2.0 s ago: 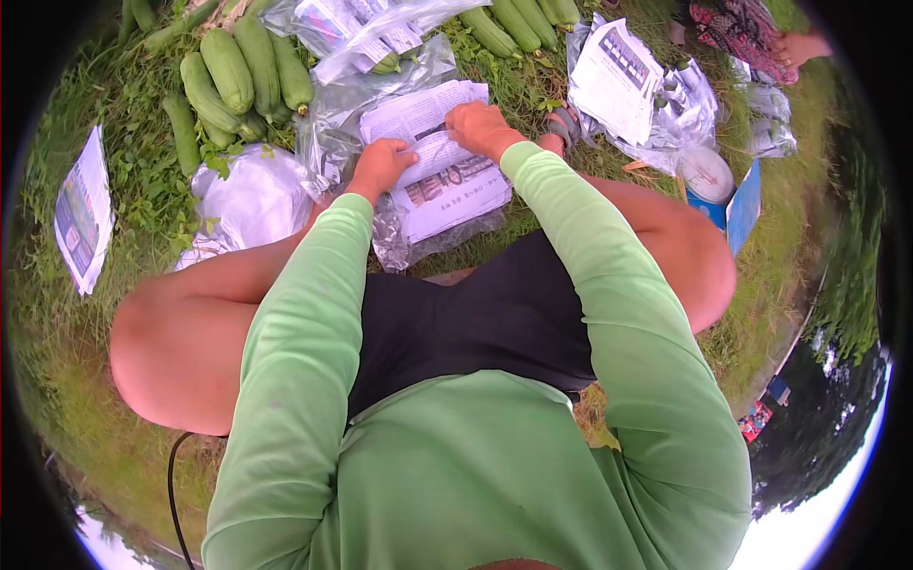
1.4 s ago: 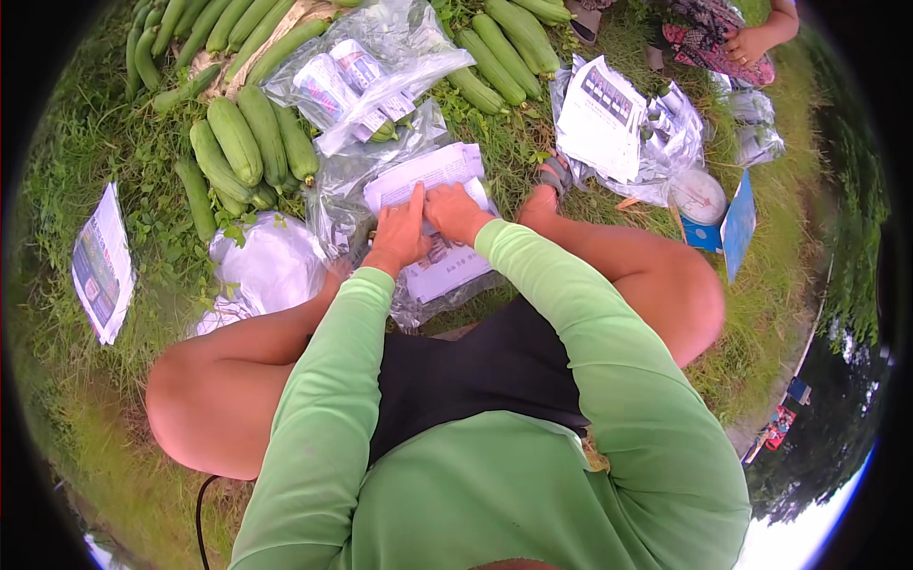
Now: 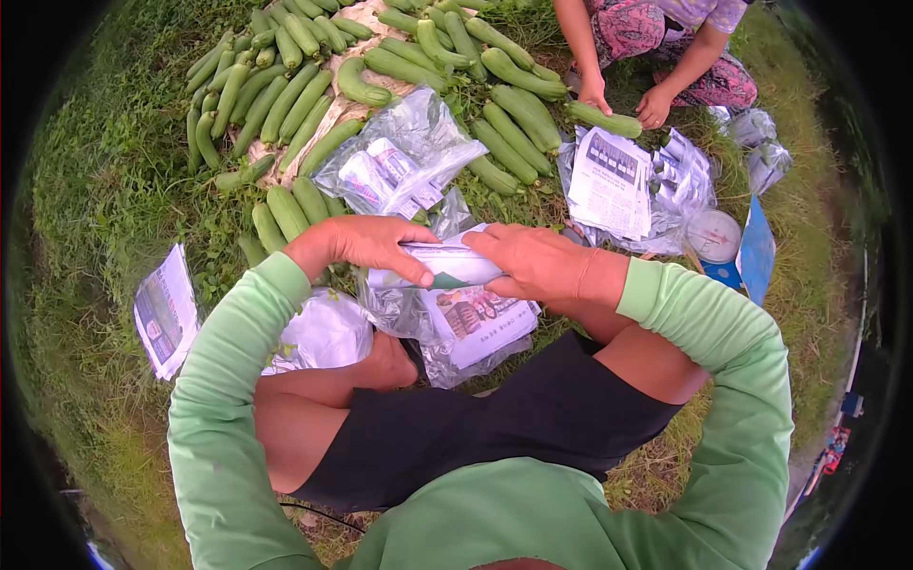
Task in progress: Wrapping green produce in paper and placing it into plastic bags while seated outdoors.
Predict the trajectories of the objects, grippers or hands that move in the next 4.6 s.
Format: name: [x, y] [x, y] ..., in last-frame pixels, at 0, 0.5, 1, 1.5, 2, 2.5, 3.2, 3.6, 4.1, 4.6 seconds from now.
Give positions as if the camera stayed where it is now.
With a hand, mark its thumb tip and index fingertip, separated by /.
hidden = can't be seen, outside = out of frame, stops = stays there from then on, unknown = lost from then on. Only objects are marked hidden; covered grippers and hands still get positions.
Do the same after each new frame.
green gourd: [439, 264] [450, 215] [406, 158] [426, 162] stops
newspaper sheet with green patch: [439, 264] [451, 215] [405, 156] [423, 159] stops
green gourd: [253, 249] [253, 249] [253, 249] [253, 249] [242, 270] [222, 244] [487, 283] [488, 284] [479, 290] [474, 289]
newspaper sheet with colorful advert: [481, 316] [481, 316] [481, 316] [481, 316] [481, 316] [463, 301] [470, 295] [459, 283] [458, 274] [462, 275]
clear plastic bag: [399, 157] [382, 152] [369, 163] [387, 174] [397, 174] stops
left hand: [431, 284]/[437, 258] [398, 199]/[389, 180] [395, 220]/[394, 201] [233, 249]/[225, 250] [256, 273]/[259, 278] [220, 235]/[224, 188] [469, 315]/[465, 286] [465, 313]/[467, 280] [472, 309]/[474, 290] [468, 296]/[460, 294]
right hand: [503, 286]/[474, 245] [463, 231]/[467, 220] [414, 171]/[414, 173] [438, 177]/[447, 170] [474, 240]/[468, 226] [502, 304]/[495, 297] [505, 326]/[510, 326] [509, 310]/[508, 306] [503, 292]/[500, 287] [484, 278]/[484, 276]

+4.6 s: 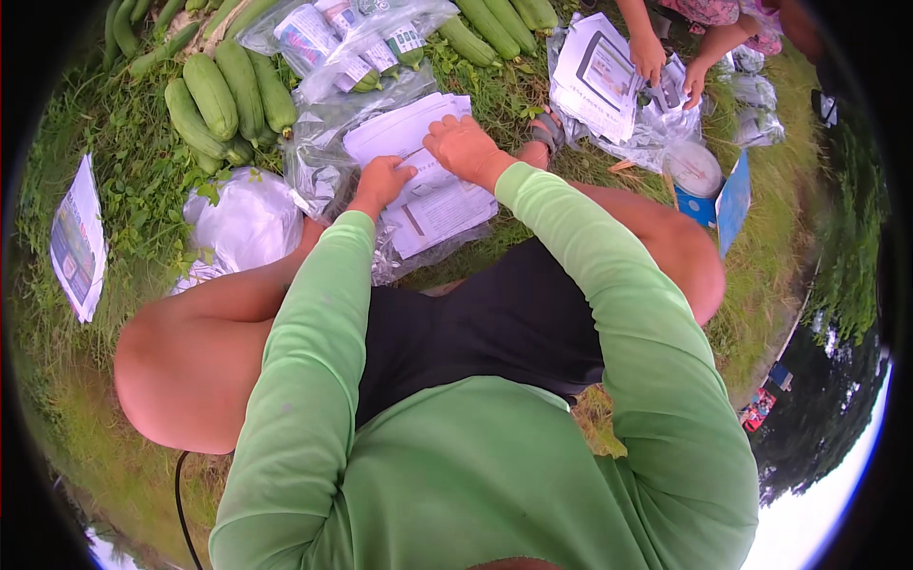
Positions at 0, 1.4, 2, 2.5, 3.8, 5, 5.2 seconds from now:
green gourd: [424, 164] [453, 140] [454, 60] outside outside stops
newspaper sheet with colorful advert: [414, 147] [449, 139] [453, 61] outside outside stops
green gourd: [255, 4] [255, 4] [255, 4] [255, 4] outside outside [436, 31]
clear plastic bag: [349, 38] [349, 38] [349, 38] [345, 11] [353, 24] stops
left hand: [415, 173]/[405, 169] [444, 170]/[458, 138] [409, 63]/[397, 17] [394, 26]/[390, 6] [263, 20]/[253, 7] outside [442, 30]/[435, 34]
right hand: [438, 152]/[437, 150] [507, 153]/[491, 112] [492, 113]/[485, 80] [420, 18]/[422, 10] [418, 149]/[408, 107] [439, 95]/[436, 86] [462, 41]/[432, 57]

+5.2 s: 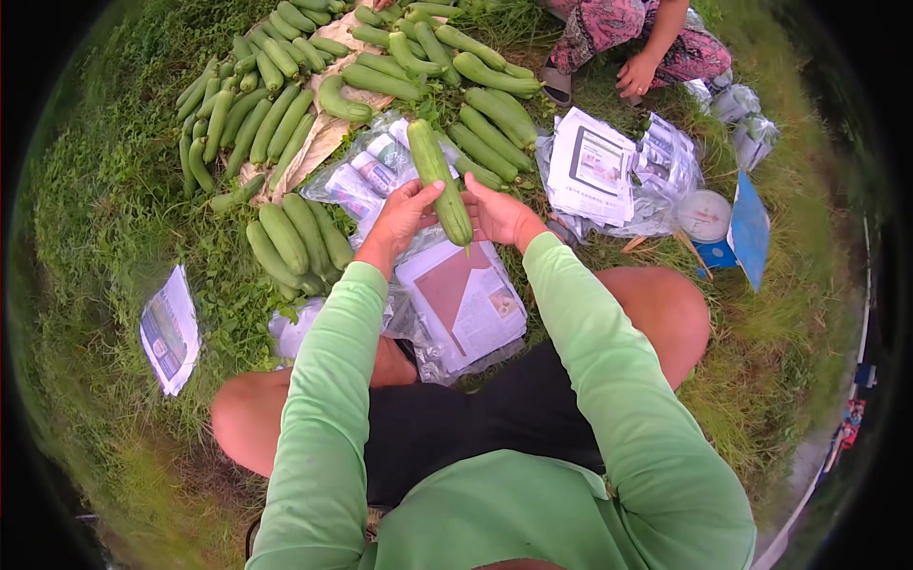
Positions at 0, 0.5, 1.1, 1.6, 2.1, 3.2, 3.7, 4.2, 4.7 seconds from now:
green gourd: [439, 182] [493, 150] [494, 141] stops
green gourd: [270, 255] [270, 255] [272, 251] [273, 209] [467, 268] [476, 306] [470, 304] [467, 296] [474, 288]
newspaper sheet with brown patch: [464, 299] [464, 299] [464, 299] [464, 299] [462, 302] [456, 284] [456, 282] [451, 274] [456, 271]
left hand: [441, 182]/[441, 183] [235, 186]/[226, 186] [289, 258]/[290, 275] [266, 227]/[293, 224] [467, 284]/[465, 283] [469, 324]/[464, 310] [469, 318]/[466, 309] [462, 298]/[459, 299] [456, 305]/[452, 269]
right hand: [459, 186]/[445, 202] [493, 166]/[514, 155] [511, 165]/[519, 141] [515, 224]/[516, 218] [518, 330]/[509, 318] [494, 310]/[500, 311] [494, 314]/[498, 301] [479, 284]/[482, 274] [465, 298]/[460, 289]

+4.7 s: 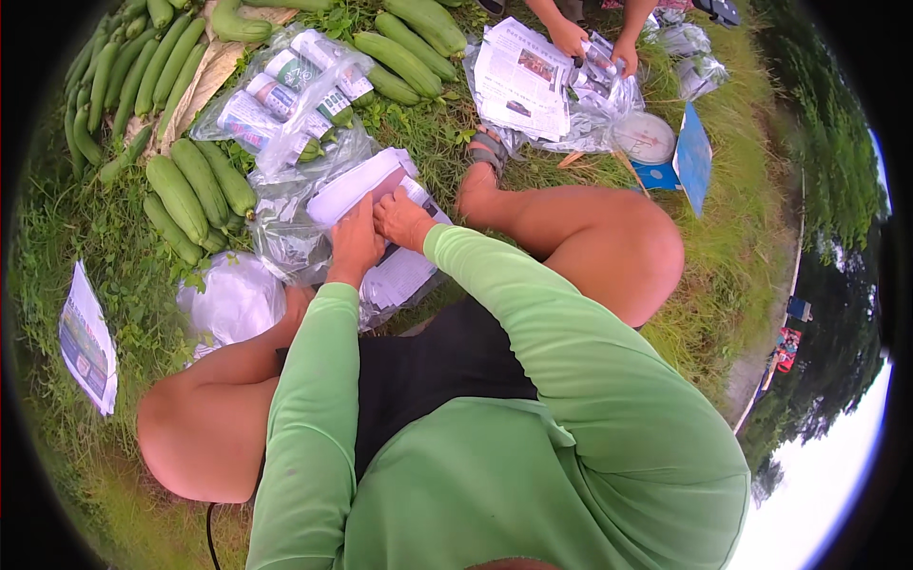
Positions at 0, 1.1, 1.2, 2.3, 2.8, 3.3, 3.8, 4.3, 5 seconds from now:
green gourd: [397, 214] [438, 128] [391, 95] [369, 136] [255, 126] [239, 153] stops
newspaper sheet with brown patch: [374, 197] [437, 128] [391, 95] [365, 134] [255, 126] [239, 153] stops
green gourd: [177, 198] [177, 198] [177, 198] [177, 198] [177, 198] [177, 198] [177, 198] [179, 190] [391, 129]
newspaper sheet with black patch: [402, 271] [402, 271] [402, 271] [402, 271] [402, 271] [402, 271] [402, 271] [389, 225] [398, 239]
left hand: [376, 234]/[368, 194] [377, 164]/[379, 112] [389, 166]/[375, 125] [284, 140]/[254, 115] [287, 134]/[280, 123] [280, 155]/[275, 145] [257, 148]/[243, 149] [201, 190]/[191, 203] [378, 179]/[361, 147]
right hand: [386, 225]/[379, 215] [431, 155]/[427, 116] [396, 108]/[399, 32] [406, 161]/[419, 153] [288, 145]/[303, 133] [277, 169]/[285, 166] [359, 193]/[367, 188] [397, 223]/[397, 219] [406, 248]/[397, 234]

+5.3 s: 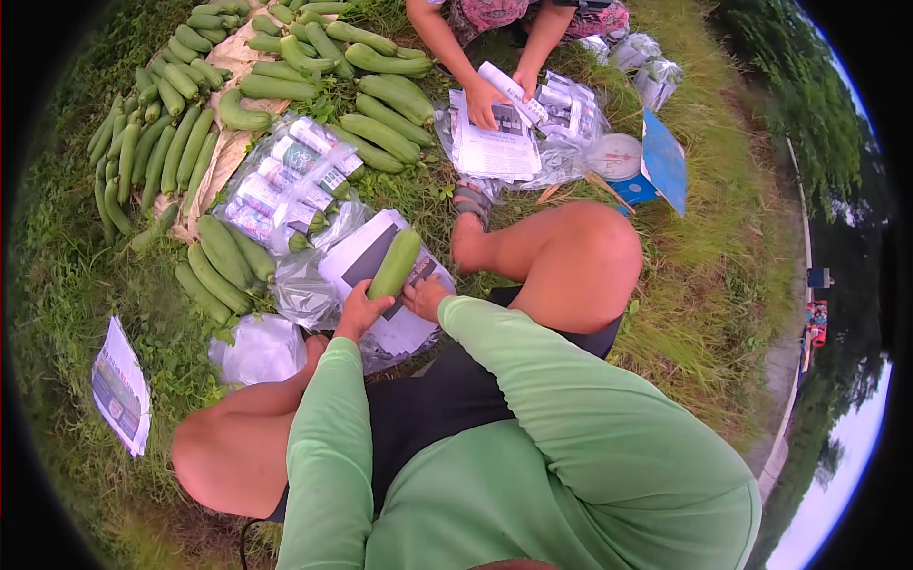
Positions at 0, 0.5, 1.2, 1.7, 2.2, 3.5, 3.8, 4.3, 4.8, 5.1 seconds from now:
green gourd: [394, 266] [390, 268] [385, 287] [382, 293] [378, 280] [344, 176] [342, 177] [329, 203] [271, 186] [277, 183]
newspaper sheet with black patch: [385, 282] [373, 269] [367, 265] [365, 264] [363, 265] [331, 175] [330, 175] [326, 203] [270, 186] [276, 183]
left hand: [394, 302]/[375, 282] [385, 302]/[369, 281] [380, 286]/[373, 282] [380, 291]/[373, 287] [389, 293]/[370, 246] [342, 171]/[356, 152] [341, 169]/[362, 161] [296, 191]/[286, 186] [306, 193]/[300, 182] [322, 196]/[316, 185]
right hand: [418, 307]/[407, 297] [412, 281]/[418, 282] [399, 265]/[398, 267] [385, 287]/[384, 284] [396, 290]/[387, 271] [365, 181]/[371, 181] [359, 174]/[363, 185] [355, 218]/[373, 207] [301, 194]/[310, 180] [311, 206]/[316, 196]

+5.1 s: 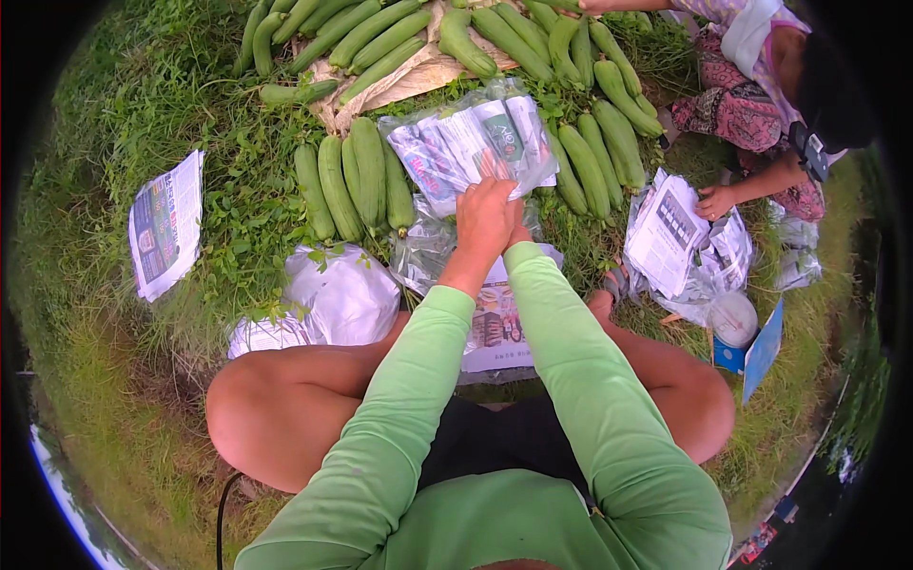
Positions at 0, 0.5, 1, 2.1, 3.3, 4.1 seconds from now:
green gourd: [312, 191] [312, 191] [312, 191] [315, 119] [519, 301] [508, 288]
left hand: [513, 202]/[514, 187] [512, 207]/[499, 182] [331, 157]/[322, 154] [321, 136]/[304, 130] [493, 318]/[491, 291] [485, 308]/[487, 279]
right hand: [487, 195]/[493, 184] [483, 188]/[489, 165] [496, 233]/[509, 196] [528, 284]/[525, 280] [514, 348]/[516, 346] [512, 337]/[516, 337]

